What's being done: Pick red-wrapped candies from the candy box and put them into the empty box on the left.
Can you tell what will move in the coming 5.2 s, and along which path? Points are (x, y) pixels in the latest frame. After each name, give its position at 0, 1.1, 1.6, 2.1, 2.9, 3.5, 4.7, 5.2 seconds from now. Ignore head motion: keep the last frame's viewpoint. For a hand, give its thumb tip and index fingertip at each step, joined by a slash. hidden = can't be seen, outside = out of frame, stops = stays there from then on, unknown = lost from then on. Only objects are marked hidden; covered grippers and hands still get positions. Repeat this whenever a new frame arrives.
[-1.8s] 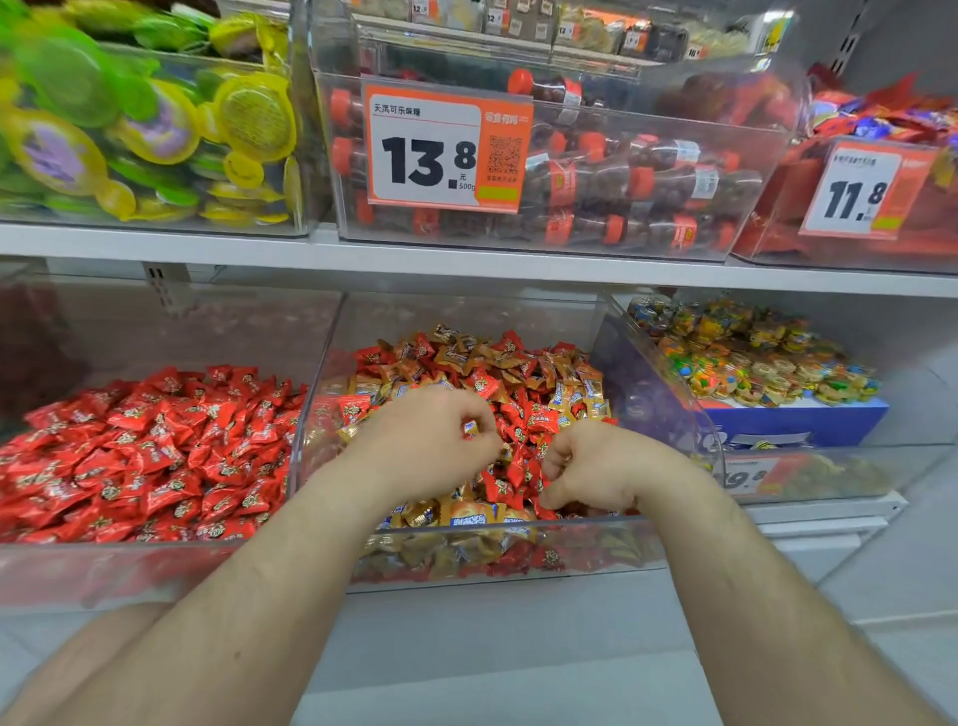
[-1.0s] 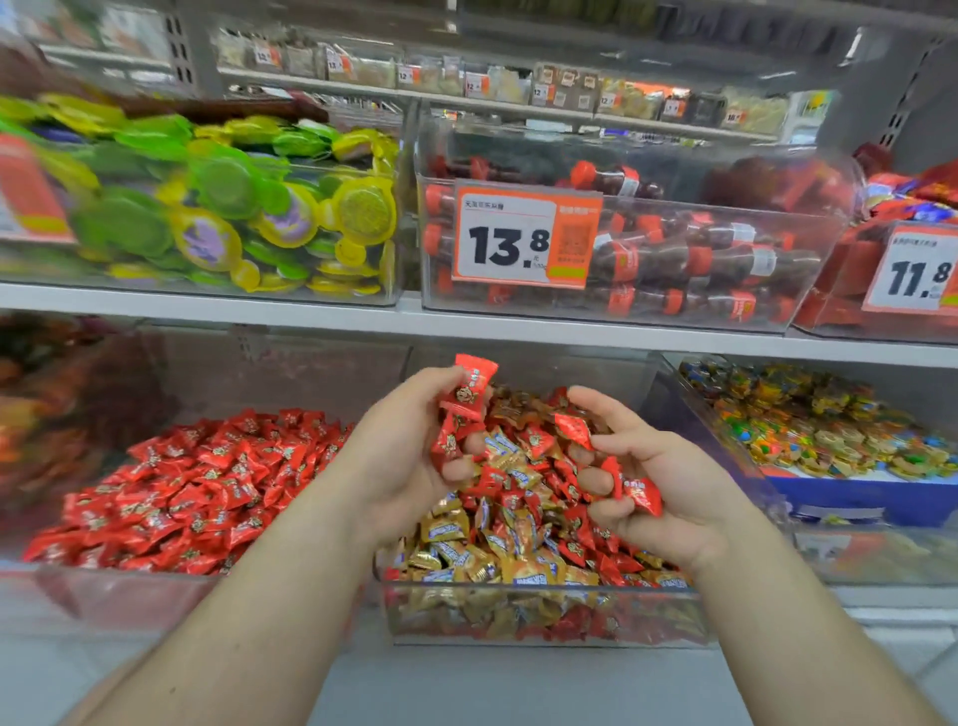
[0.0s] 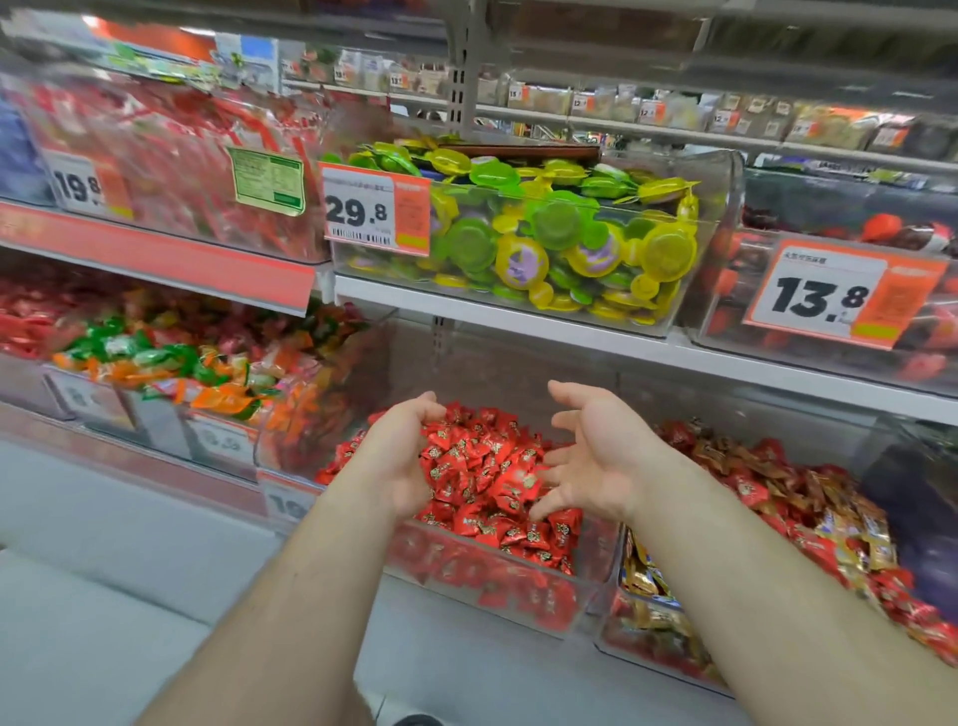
handful of red-wrapped candies: hidden hidden hidden hidden hidden hidden (676, 438) (477, 426)
handful of red-wrapped candies: hidden hidden hidden (837, 581) (901, 580) hidden (870, 527) (642, 449)
left hand: (447, 419)/(444, 394) (752, 508)/(790, 512) (686, 528)/(730, 529) (704, 536)/(700, 524) (693, 538)/(703, 531) (717, 487)/(737, 503) (697, 395)/(708, 409) (463, 392)/(488, 398)
right hand: (539, 393)/(545, 425) (923, 513)/(902, 522) (799, 592)/(797, 563) (818, 601)/(831, 582) (892, 551)/(877, 535) (836, 628)/(900, 640) (838, 480)/(852, 507) (633, 401)/(618, 426)

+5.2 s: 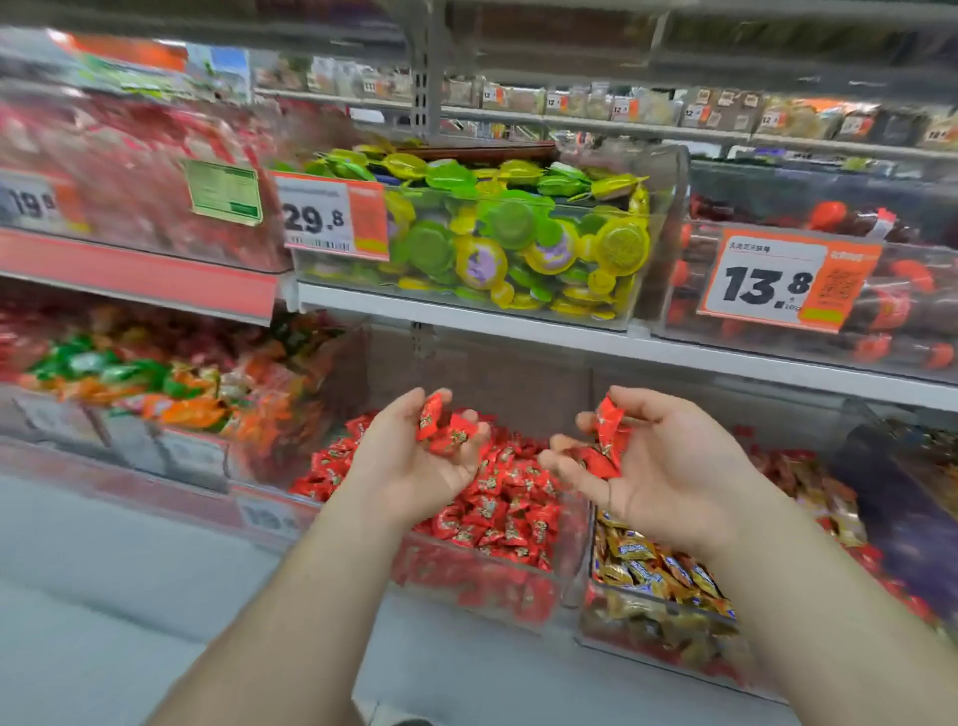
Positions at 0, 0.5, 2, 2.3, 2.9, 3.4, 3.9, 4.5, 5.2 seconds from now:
handful of red-wrapped candies: hidden hidden hidden hidden hidden (714, 487) (716, 495) (538, 416) hidden
handful of red-wrapped candies: hidden hidden (793, 594) (867, 532) hidden hidden (830, 508) (664, 455) hidden
left hand: (430, 394)/(454, 399) (381, 398)/(403, 405) (644, 509)/(661, 496) (695, 529)/(721, 522) (677, 534)/(685, 513) (710, 490)/(719, 458) (715, 483)/(745, 469) (531, 390)/(562, 376) (388, 389)/(433, 390)
right hand: (593, 394)/(579, 420) (524, 401)/(519, 436) (785, 635)/(766, 578) (864, 519)/(820, 502) (795, 598)/(789, 590) (829, 512)/(870, 553) (812, 519)/(829, 546) (634, 417)/(600, 428) (507, 410)/(498, 443)

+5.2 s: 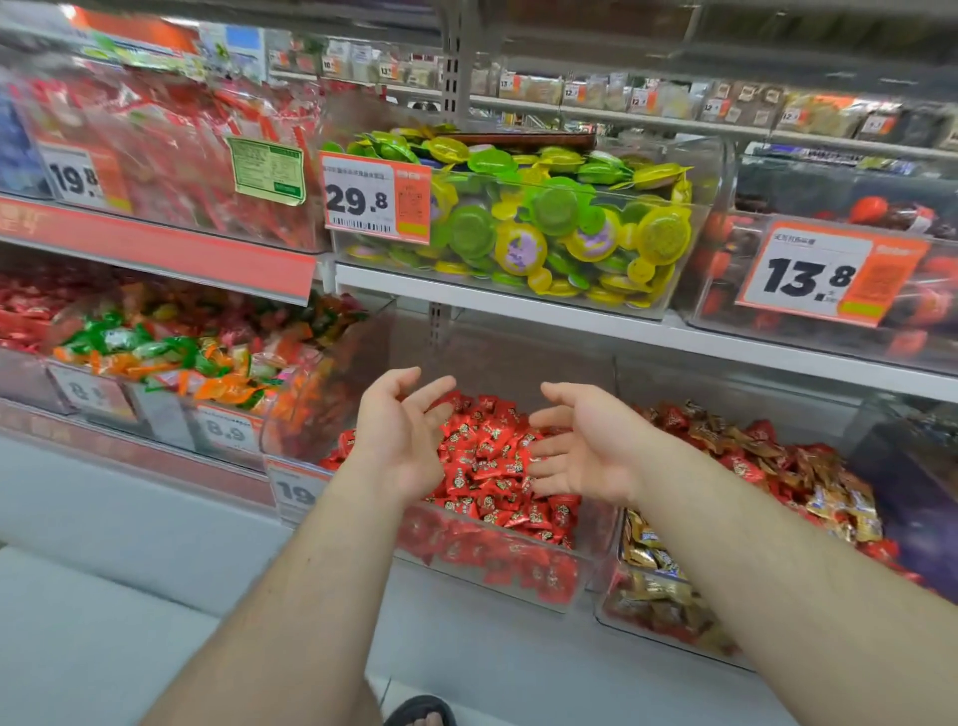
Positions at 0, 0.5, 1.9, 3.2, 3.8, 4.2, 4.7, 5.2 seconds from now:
handful of red-wrapped candies: hidden hidden hidden (805, 486) (777, 459) (753, 436) (506, 408) hidden
handful of red-wrapped candies: hidden hidden (855, 546) (953, 533) (951, 537) (862, 507) (650, 436) hidden
left hand: (424, 371)/(466, 374) (687, 405)/(719, 399) (733, 505)/(758, 511) (809, 505)/(830, 512) (837, 553)/(787, 540) (781, 409)/(791, 440) (517, 387)/(539, 394) (437, 375)/(443, 380)
right hand: (540, 395)/(526, 428) (790, 403)/(755, 422) (847, 587)/(801, 529) (930, 486)/(914, 484) (939, 476)/(905, 486) (872, 443)/(820, 464) (658, 370)/(618, 401) (547, 350)/(524, 388)

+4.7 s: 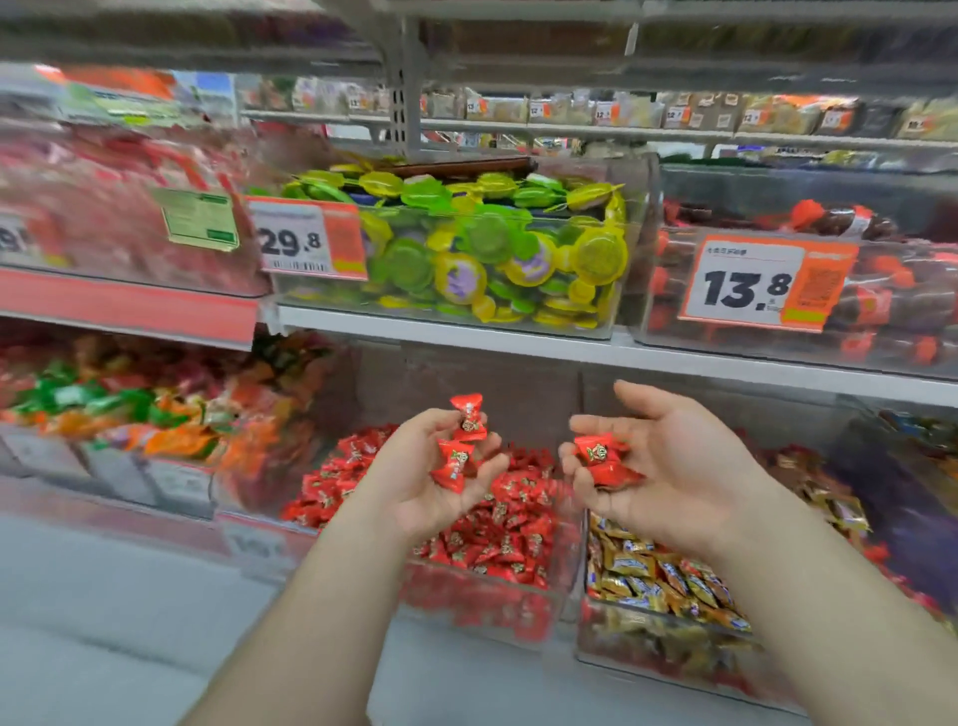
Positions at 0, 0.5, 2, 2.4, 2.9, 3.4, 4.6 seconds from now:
left hand: (470, 418)/(492, 424) (390, 412)/(402, 414) (673, 475)/(683, 453) (711, 507)/(711, 479) (698, 502)/(701, 482) (663, 502)/(686, 483) (718, 500)/(748, 494)
right hand: (606, 392)/(569, 427) (497, 378)/(482, 417) (753, 497)/(738, 481) (812, 472)/(834, 480) (746, 418)/(743, 447) (767, 465)/(740, 558) (888, 548)/(831, 517)

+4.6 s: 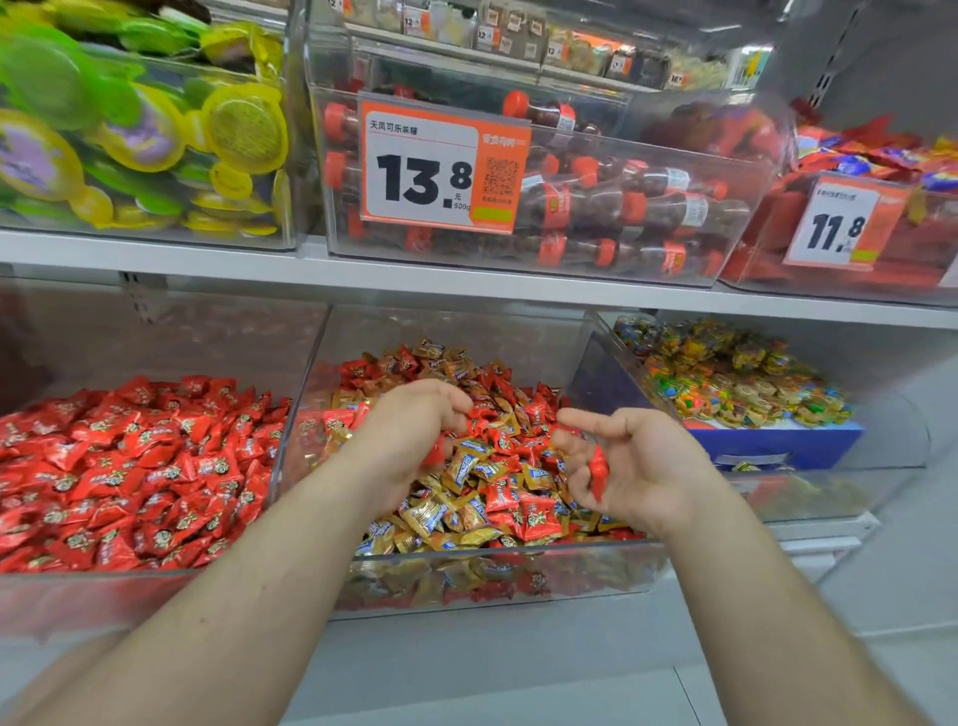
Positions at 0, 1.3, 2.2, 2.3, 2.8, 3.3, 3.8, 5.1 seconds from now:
handful of red-wrapped candies: (436, 452) hidden (351, 392) (288, 390) (79, 445) hidden hidden hidden
handful of red-wrapped candies: (597, 470) hidden (552, 437) (506, 437) (234, 394) hidden hidden hidden
left hand: (451, 423)/(476, 412) (532, 527)/(507, 497) (375, 351)/(386, 344) (310, 354)/(327, 331) (39, 388)/(118, 388) (2, 378)/(107, 380) (342, 344)/(366, 335) (417, 415)/(444, 404)
right hand: (589, 442)/(552, 422) (549, 466)/(513, 430) (521, 385)/(500, 378) (491, 374)/(456, 383) (207, 305)/(192, 362) (216, 312)/(213, 364) (495, 320)/(443, 357) (508, 359)/(457, 432)

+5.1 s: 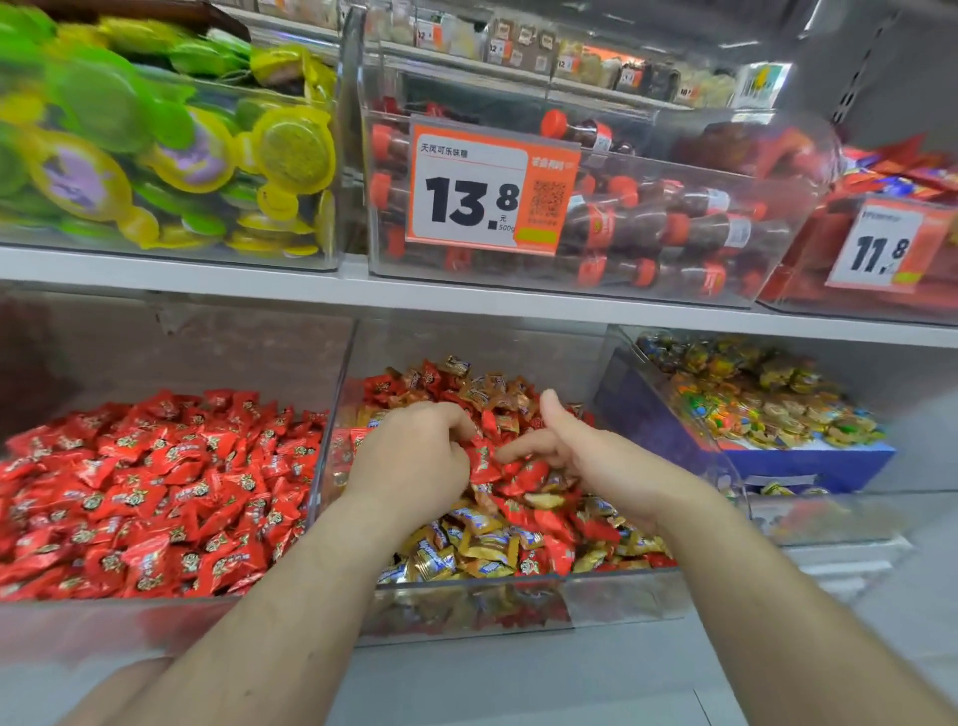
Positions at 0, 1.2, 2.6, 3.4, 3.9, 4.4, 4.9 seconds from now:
handful of red-wrapped candies: hidden (464, 434) (427, 432) (324, 393) (158, 442) hidden hidden
handful of red-wrapped candies: hidden hidden hidden (486, 418) (276, 404) hidden hidden
left hand: (449, 435)/(475, 423) (468, 419)/(468, 406) (429, 431)/(452, 386) (332, 381)/(332, 346) (142, 416)/(166, 398) (31, 416)/(82, 390) (136, 527)/(131, 542)
right hand: (544, 379)/(489, 453) (600, 464)/(564, 459) (552, 472)/(550, 457) (464, 434)/(476, 450) (241, 351)/(214, 388) (181, 361)/(212, 400) (224, 360)/(198, 419)

